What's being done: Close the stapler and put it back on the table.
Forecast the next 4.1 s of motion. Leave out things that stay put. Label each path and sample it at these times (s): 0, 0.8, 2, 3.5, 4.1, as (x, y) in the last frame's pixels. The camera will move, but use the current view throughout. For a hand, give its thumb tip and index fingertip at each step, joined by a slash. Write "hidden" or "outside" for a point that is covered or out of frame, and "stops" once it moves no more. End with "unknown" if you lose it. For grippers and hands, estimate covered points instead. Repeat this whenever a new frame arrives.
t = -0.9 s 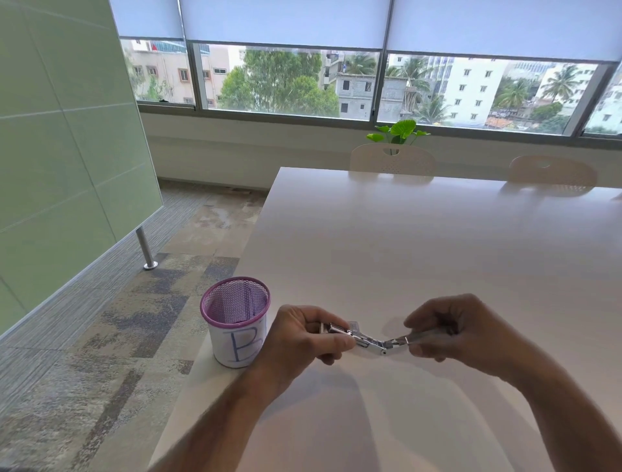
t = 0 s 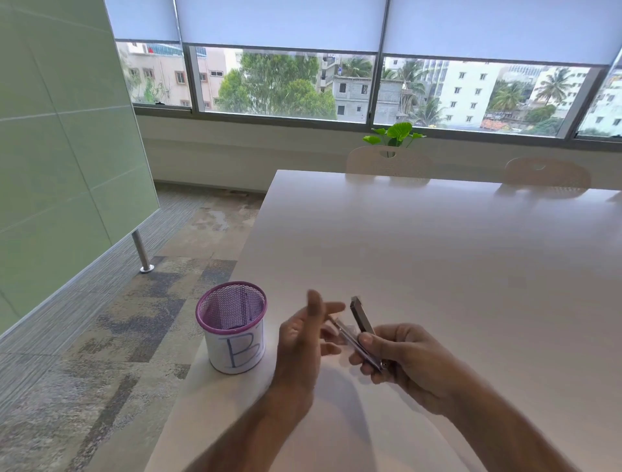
small metal stapler: (365, 341) (344, 351) (342, 351) (355, 372) (367, 393)
left hand: (317, 287)/(345, 308) (283, 285)/(336, 322) (285, 283)/(337, 324) (339, 299)/(340, 320) (330, 380)/(308, 332)
right hand: (360, 343)/(349, 353) (335, 361)/(335, 369) (327, 360)/(323, 360) (354, 385)/(367, 398) (359, 399)/(391, 410)

